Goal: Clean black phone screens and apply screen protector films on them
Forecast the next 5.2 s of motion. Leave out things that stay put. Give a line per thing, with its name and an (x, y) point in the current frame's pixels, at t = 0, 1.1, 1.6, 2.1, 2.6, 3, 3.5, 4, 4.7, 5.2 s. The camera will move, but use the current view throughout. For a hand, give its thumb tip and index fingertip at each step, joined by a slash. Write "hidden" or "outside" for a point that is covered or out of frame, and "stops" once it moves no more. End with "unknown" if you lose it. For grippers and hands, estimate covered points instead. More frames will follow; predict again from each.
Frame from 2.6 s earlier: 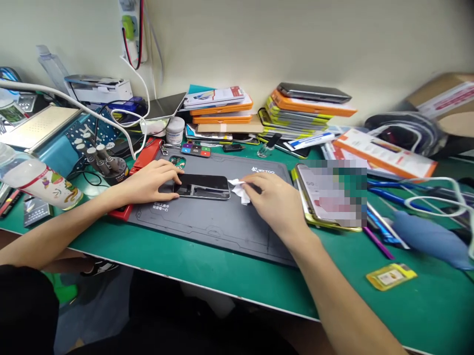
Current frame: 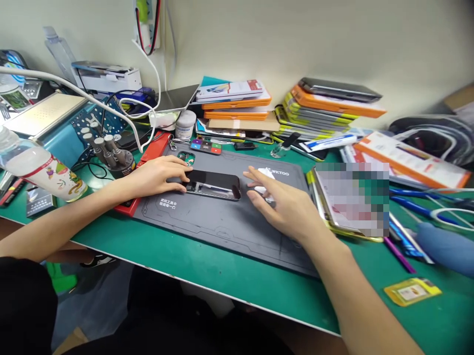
left hand: (184, 192)/(187, 185) (187, 193)/(189, 186) (185, 192)/(188, 185) (186, 193)/(188, 187) (186, 193)/(186, 184) (186, 196)/(185, 188) (186, 195)/(185, 187) (186, 193)/(189, 174) (185, 193)/(194, 159) (184, 195)/(194, 163)
right hand: (247, 194)/(244, 167) (235, 199)/(243, 168) (234, 197)/(242, 166) (236, 199)/(243, 168) (236, 197)/(241, 165) (235, 199)/(240, 166) (234, 199)/(237, 166) (234, 198)/(234, 166) stops

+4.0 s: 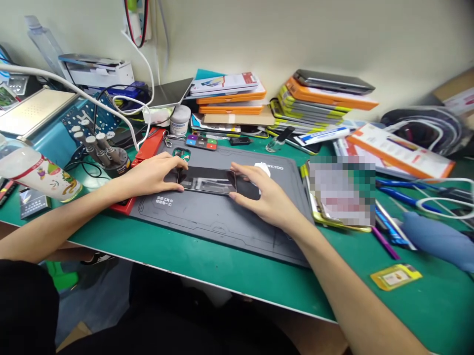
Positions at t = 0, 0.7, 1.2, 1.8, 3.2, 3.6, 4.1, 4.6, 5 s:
clear screen protector: (209, 179) (207, 178) (207, 182) (207, 185) stops
left hand: (184, 190)/(186, 171) (183, 191)/(190, 156) (182, 192)/(190, 160) (181, 195)/(189, 169) (180, 196)/(183, 173) (181, 199)/(185, 173) (182, 200)/(180, 173) stops

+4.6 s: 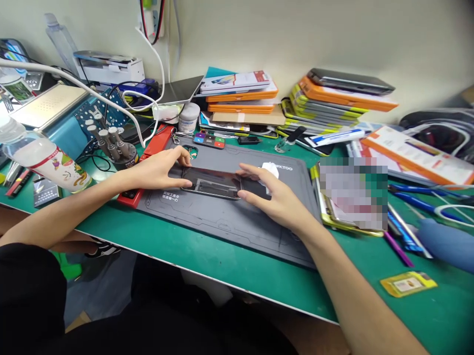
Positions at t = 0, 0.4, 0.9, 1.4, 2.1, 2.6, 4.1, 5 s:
left hand: (190, 185)/(187, 164) (187, 189)/(188, 166) (186, 192)/(191, 166) (186, 192)/(192, 167) (187, 190)/(190, 165) (188, 189)/(191, 164) (187, 193)/(193, 167) (180, 185)/(194, 166)

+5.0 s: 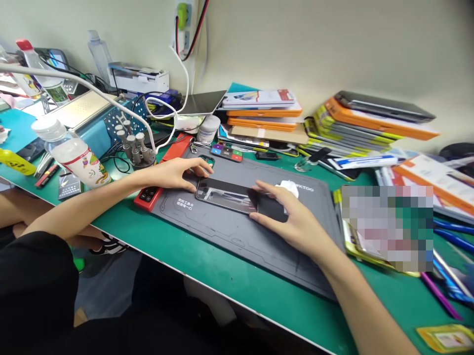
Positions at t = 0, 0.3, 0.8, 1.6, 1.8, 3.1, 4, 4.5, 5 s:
white cleaning wipe: (289, 188) (289, 188) (289, 188) (289, 188) (289, 188) (249, 207) (255, 210) (256, 211) (242, 210)
left hand: (196, 193)/(212, 175) (199, 190)/(210, 175) (199, 189)/(210, 175) (200, 190)/(210, 175) (200, 190)/(210, 175) (177, 174)/(179, 176) (178, 175)/(180, 176) stops
right hand: (251, 212)/(254, 182) (251, 212)/(254, 181) (251, 211)/(253, 182) (251, 211)/(250, 184) (251, 210)/(250, 184) (250, 210)/(245, 211) (258, 213)/(254, 219) (261, 214)/(253, 218) (246, 215)/(237, 215)

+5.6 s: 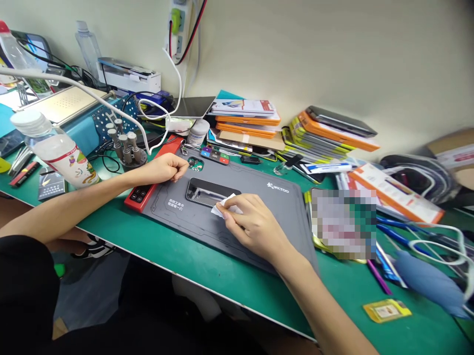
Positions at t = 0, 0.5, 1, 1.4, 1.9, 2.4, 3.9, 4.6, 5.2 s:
white cleaning wipe: (223, 206) (202, 201) (228, 213) (229, 215) (235, 218) (200, 199) (235, 215) (223, 209) (237, 211)
right hand: (224, 213)/(215, 214) (201, 208)/(194, 210) (233, 217)/(219, 210) (234, 217)/(221, 209) (241, 217)/(232, 210) (202, 200)/(200, 197) (239, 213)/(231, 203) (225, 206)/(218, 200) (240, 207)/(232, 199)

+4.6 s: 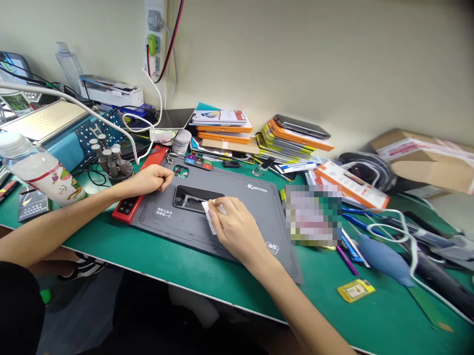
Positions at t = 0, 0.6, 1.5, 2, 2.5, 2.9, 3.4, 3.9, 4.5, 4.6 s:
white cleaning wipe: (210, 214) (223, 215) (182, 194) (223, 210) (225, 208) (225, 207) (202, 199) (200, 197) (217, 200) (211, 202)
right hand: (212, 211)/(205, 206) (225, 211)/(218, 204) (182, 197)/(182, 195) (225, 207)/(220, 205) (224, 202)/(220, 203) (224, 203)/(218, 203) (202, 197)/(199, 199) (202, 195)/(197, 194) (219, 207)/(213, 198) (214, 204)/(208, 198)

